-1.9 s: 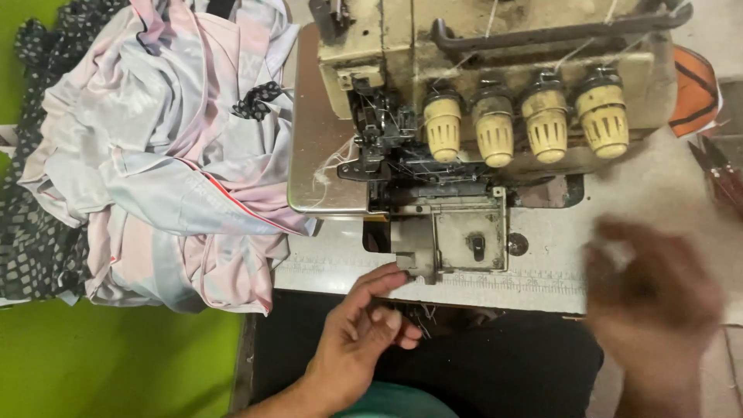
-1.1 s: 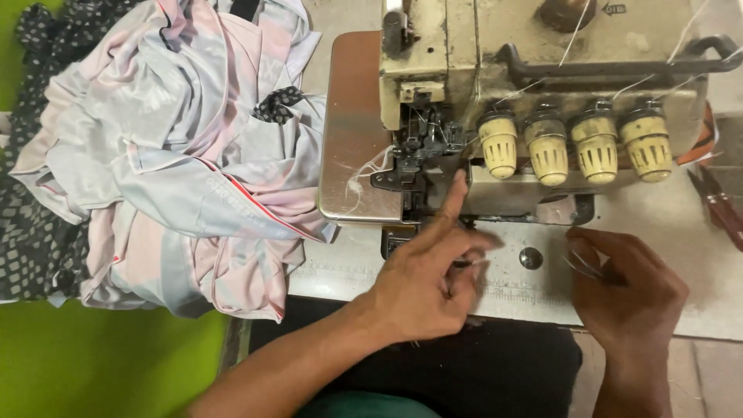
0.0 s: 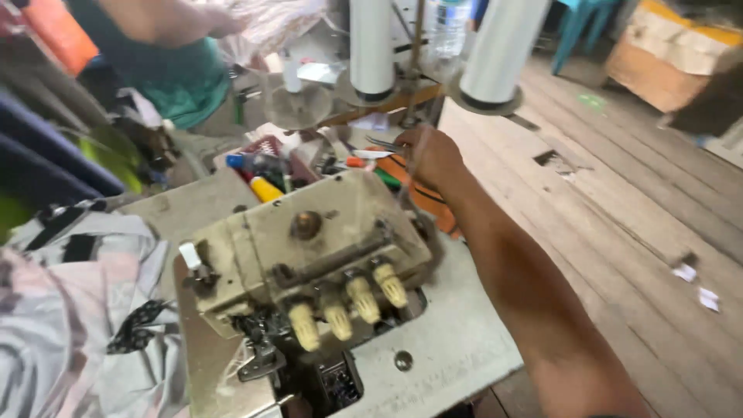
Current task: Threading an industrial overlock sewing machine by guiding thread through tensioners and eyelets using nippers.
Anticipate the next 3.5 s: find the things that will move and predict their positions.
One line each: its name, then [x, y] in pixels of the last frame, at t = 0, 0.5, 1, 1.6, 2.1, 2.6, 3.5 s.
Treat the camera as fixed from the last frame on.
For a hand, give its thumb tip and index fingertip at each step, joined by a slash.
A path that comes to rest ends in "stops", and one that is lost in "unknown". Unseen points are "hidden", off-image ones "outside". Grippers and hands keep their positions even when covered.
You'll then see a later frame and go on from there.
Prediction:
pink and pale blue jersey: [110, 366] [110, 366] outside outside outside outside outside

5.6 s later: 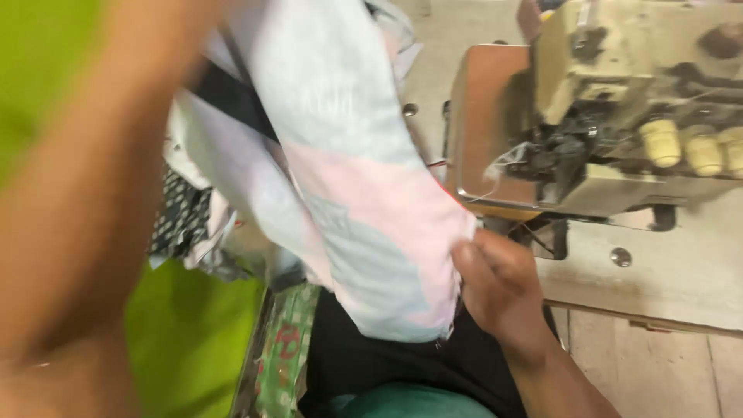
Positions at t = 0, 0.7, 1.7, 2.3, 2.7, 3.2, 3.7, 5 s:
pink and pale blue jersey: [337, 174] [368, 171] [355, 191] [349, 191] [358, 192] [377, 189] [378, 184] [399, 207]
right hand: [461, 247]/[456, 272] [479, 249]/[465, 254] [478, 298]/[465, 309] [493, 300]/[474, 297] [506, 311]/[480, 311] [523, 299]/[499, 287] [519, 304]/[499, 294] [709, 274]/[689, 271]

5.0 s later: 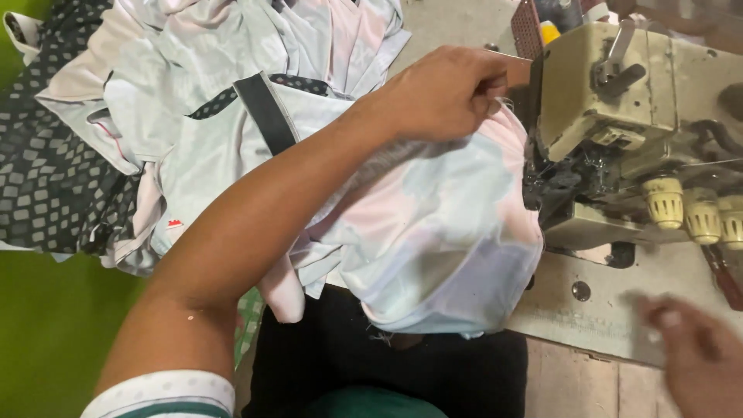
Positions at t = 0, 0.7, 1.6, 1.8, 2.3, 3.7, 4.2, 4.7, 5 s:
pink and pale blue jersey: [371, 215] [331, 185] [338, 207] [346, 207] [354, 210] [403, 243] [384, 250] stops
red-handled thread nippers: [724, 279] hidden [524, 209] [540, 210] [537, 366] [494, 272] [559, 267] [549, 282] [552, 288]
left hand: [478, 93]/[483, 101] [474, 152]/[468, 164] [475, 186]/[468, 197] [461, 239]/[473, 251] [373, 138]/[393, 102] [364, 278]/[386, 248] [226, 213]/[254, 198] [232, 244]/[237, 209] [205, 247]/[209, 219]
right hand: [658, 308]/[640, 303] [720, 280]/[714, 266] [506, 214]/[515, 191] [527, 212]/[528, 187] [555, 359]/[503, 361] [454, 255]/[454, 259] [533, 247]/[538, 282] [527, 267]/[522, 270] [537, 265]/[533, 275]

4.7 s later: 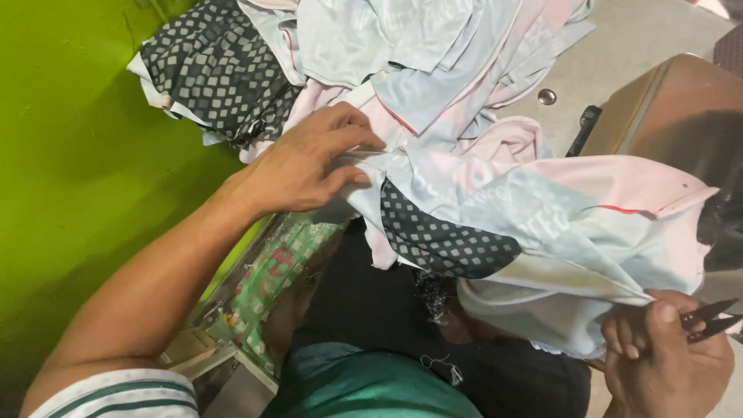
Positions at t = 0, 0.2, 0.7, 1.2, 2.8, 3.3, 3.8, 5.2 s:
pink and pale blue jersey: [511, 226] [508, 228] [493, 225] [527, 179] [537, 158] [545, 140] [543, 123] [560, 108]
red-handled thread nippers: [708, 322] [705, 330] [680, 311] outside outside stops
left hand: [369, 180]/[381, 151] [341, 176]/[353, 152] [334, 147]/[338, 151] [458, 126]/[487, 127] [630, 258]/[671, 242] [637, 285]/[666, 254] [656, 215]/[687, 194] [663, 278]/[674, 235]
right hand: [661, 303]/[650, 305] [670, 306]/[660, 314] [647, 294]/[635, 318] outside/[736, 323] [550, 332]/[536, 340] [547, 372]/[541, 362] [575, 326]/[574, 315] [601, 300]/[599, 301]

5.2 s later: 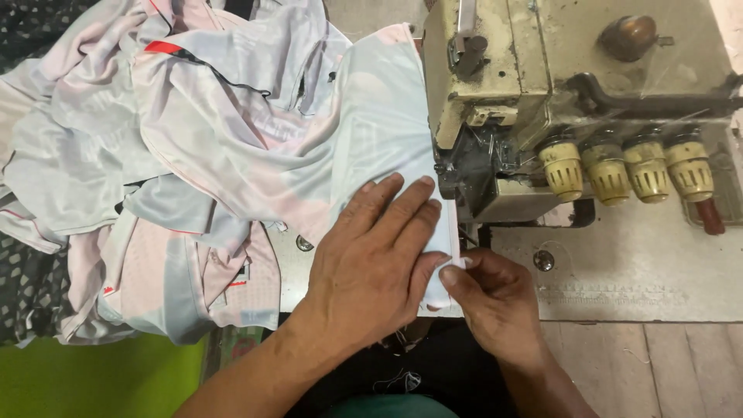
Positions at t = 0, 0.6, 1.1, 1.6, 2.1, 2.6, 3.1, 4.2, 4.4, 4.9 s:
pink and pale blue jersey: [290, 139] [282, 129] [277, 114] [239, 109] [239, 121] [236, 121] [236, 135] [256, 139] stops
red-handled thread nippers: [708, 215] [708, 215] [708, 215] [711, 195] [697, 191] [724, 237] [426, 221] [640, 308] [643, 303] [663, 308]
sewing machine's hinged front cover: [522, 202] [522, 202] [522, 202] [522, 202] [522, 202] [522, 202] [522, 202] [498, 203] stops
left hand: [444, 252]/[436, 205] [438, 200]/[436, 144] [435, 171]/[430, 110] [375, 84]/[362, 69] [333, 108]/[350, 90] [350, 135]/[345, 142] [352, 211]/[352, 208] [517, 269]/[539, 267] [551, 408]/[577, 384] [516, 290]/[536, 273]
right hand: [447, 272]/[448, 273] [451, 213]/[461, 254] [461, 204]/[501, 246] [676, 193]/[693, 179] [687, 191]/[700, 178] [730, 236]/[720, 231] [430, 224]/[441, 188] [619, 272]/[611, 287] [621, 267]/[614, 285] [618, 265]/[615, 276]

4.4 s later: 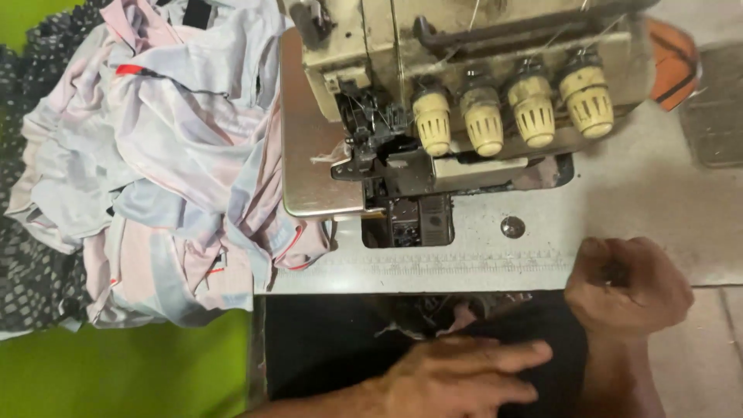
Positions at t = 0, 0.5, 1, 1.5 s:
red-handled thread nippers: [609, 274] [627, 282] [594, 276] [594, 273]
sewing machine's hinged front cover: [470, 174] [461, 174] [452, 226] [452, 226]
left hand: [483, 390]/[513, 366] [452, 268]/[471, 248] [416, 310]/[436, 309] [340, 267]/[356, 255]
right hand: [606, 235]/[598, 256] [588, 233]/[589, 246] [588, 225]/[588, 243] [552, 255]/[575, 220]

